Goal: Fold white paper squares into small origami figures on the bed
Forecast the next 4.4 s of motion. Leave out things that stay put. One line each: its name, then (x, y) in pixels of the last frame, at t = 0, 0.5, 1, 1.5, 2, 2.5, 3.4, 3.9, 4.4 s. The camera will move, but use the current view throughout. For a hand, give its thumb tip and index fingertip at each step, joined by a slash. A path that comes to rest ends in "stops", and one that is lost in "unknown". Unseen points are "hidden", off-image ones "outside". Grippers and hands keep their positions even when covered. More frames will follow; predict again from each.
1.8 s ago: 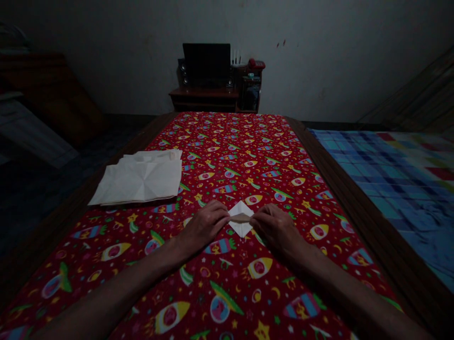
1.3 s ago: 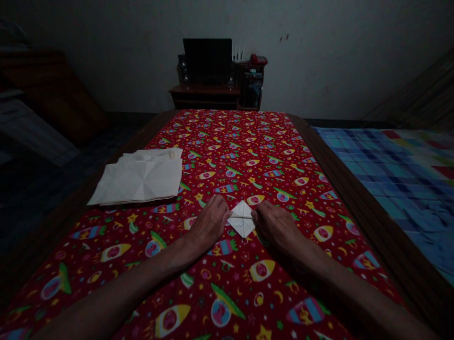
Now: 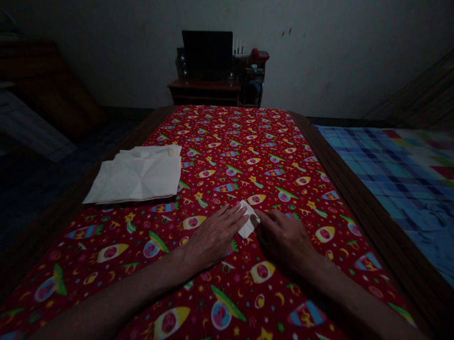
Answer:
left hand: (225, 235)/(250, 218) (225, 234)/(251, 219) (222, 245)/(235, 222) (230, 211)/(238, 205) (236, 213)/(230, 213) (242, 205)/(242, 218) (242, 229)/(252, 214) (239, 225)/(240, 226) (239, 216)/(234, 219)
right hand: (264, 224)/(256, 215) (270, 230)/(260, 217) (257, 238)/(249, 221) (257, 231)/(249, 223) (251, 215)/(254, 216) (240, 222)/(239, 219) (263, 221)/(259, 217) (262, 226)/(258, 228) (258, 217)/(263, 224)

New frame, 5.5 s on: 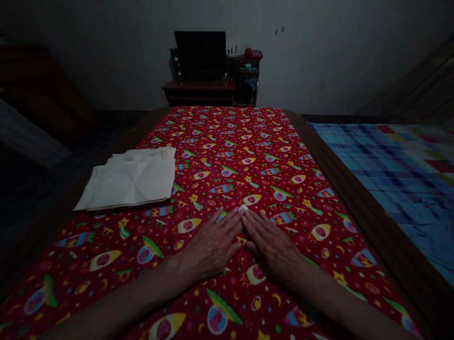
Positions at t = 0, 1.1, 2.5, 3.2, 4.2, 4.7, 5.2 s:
left hand: (241, 245)/(249, 222) (229, 241)/(242, 223) (237, 211)/(241, 202) (242, 208)/(235, 204) (230, 209)/(233, 202) (231, 214)/(234, 212) (248, 215)/(241, 210)
right hand: (252, 242)/(242, 220) (265, 245)/(254, 227) (253, 217)/(249, 215) (250, 214)/(252, 220) (253, 211)/(251, 209) (259, 211)/(250, 205) (257, 217)/(249, 215)

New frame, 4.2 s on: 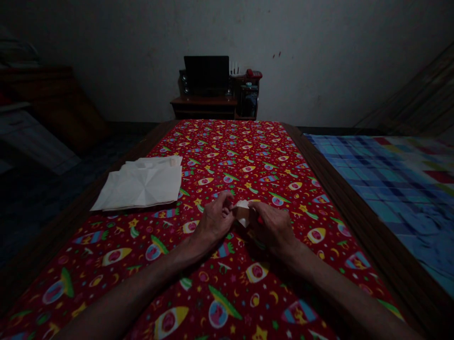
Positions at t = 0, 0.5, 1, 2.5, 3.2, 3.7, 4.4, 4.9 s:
white paper origami boat: (243, 212) (243, 209) (244, 215) (240, 226) (245, 222) (244, 220) (243, 206) (240, 210)
left hand: (231, 212)/(234, 205) (232, 216)/(235, 214) (246, 216)/(241, 212) (247, 237)/(245, 241) (242, 216)/(240, 225) (238, 209)/(235, 215) (229, 210)/(228, 194) (231, 213)/(233, 212)
right hand: (252, 213)/(250, 212) (257, 213)/(249, 207) (255, 218)/(248, 216) (243, 219)/(244, 226) (248, 211)/(248, 218) (252, 207)/(252, 214) (262, 206)/(258, 206) (257, 215)/(253, 213)

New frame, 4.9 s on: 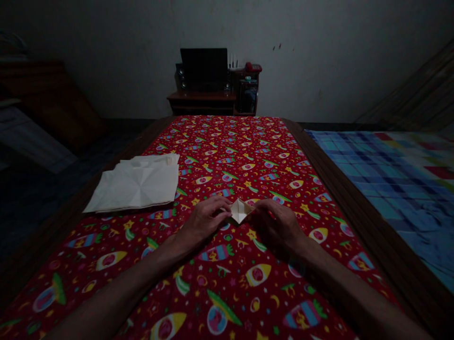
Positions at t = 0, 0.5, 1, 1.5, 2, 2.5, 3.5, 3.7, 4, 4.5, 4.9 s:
white paper origami boat: (240, 211) (238, 210) (239, 213) (240, 218) (238, 218) (239, 218) (233, 219) stops
left hand: (230, 213)/(232, 212) (223, 208)/(231, 205) (235, 211)/(234, 208) (240, 219)/(239, 216) (240, 216)/(241, 216) (238, 219)/(242, 220) (228, 216)/(230, 217) (228, 218)/(229, 218) (227, 217)/(228, 217) (228, 218)/(226, 222) (220, 230)/(229, 214)
right hand: (258, 216)/(253, 214) (259, 213)/(257, 214) (257, 216)/(256, 219) (254, 219)/(256, 222) (254, 219)/(255, 222) (247, 221)/(245, 211) (244, 222)/(242, 217) (245, 222)/(242, 217) (247, 221)/(241, 219) (248, 224)/(241, 220) (249, 222)/(245, 222)

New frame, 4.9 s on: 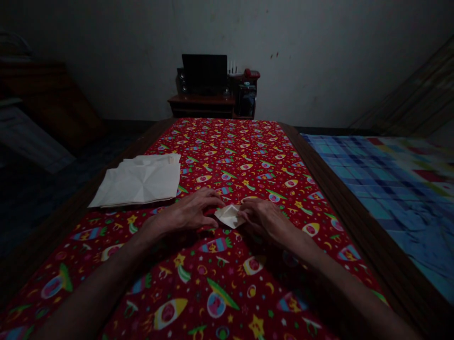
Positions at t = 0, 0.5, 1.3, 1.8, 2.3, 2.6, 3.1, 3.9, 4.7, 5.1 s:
white paper origami boat: (230, 216) (234, 215) (298, 167) (294, 166) (255, 202) (244, 212) (243, 226) (239, 223) (238, 226) (241, 221)
left hand: (220, 223)/(228, 209) (220, 214)/(219, 217) (227, 212)/(238, 201) (227, 213)/(238, 209) (224, 200)/(230, 190) (229, 199)/(235, 198) (234, 218)/(239, 209) (234, 219)/(240, 198) (237, 216)/(245, 212) (235, 215)/(243, 210)
right hand: (246, 216)/(243, 217) (253, 220)/(251, 223) (309, 180)/(308, 180) (302, 175)/(304, 179) (280, 205)/(272, 206) (268, 209)/(258, 211) (249, 205)/(239, 210) (246, 224)/(244, 225) (247, 222)/(248, 224) (255, 221)/(255, 221)

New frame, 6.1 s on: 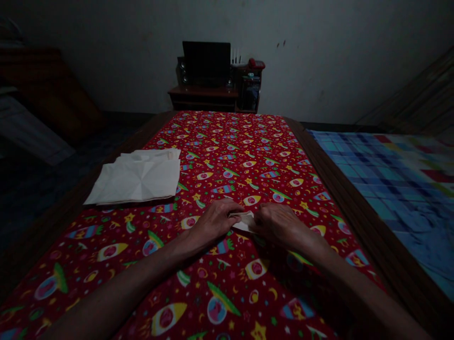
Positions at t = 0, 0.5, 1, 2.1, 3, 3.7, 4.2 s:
white paper origami boat: (243, 222) (244, 223) (244, 223) (284, 185) (305, 164) stops
left hand: (239, 218)/(245, 212) (240, 218)/(245, 213) (239, 218)/(245, 213) (229, 199)/(235, 193) (229, 207)/(238, 207) (172, 186)/(171, 180) (178, 195)/(171, 179)
right hand: (257, 226)/(264, 228) (258, 224)/(265, 227) (257, 225)/(263, 226) (301, 207)/(296, 208) (315, 173)/(315, 170) (284, 194)/(285, 198) (285, 195)/(284, 196)

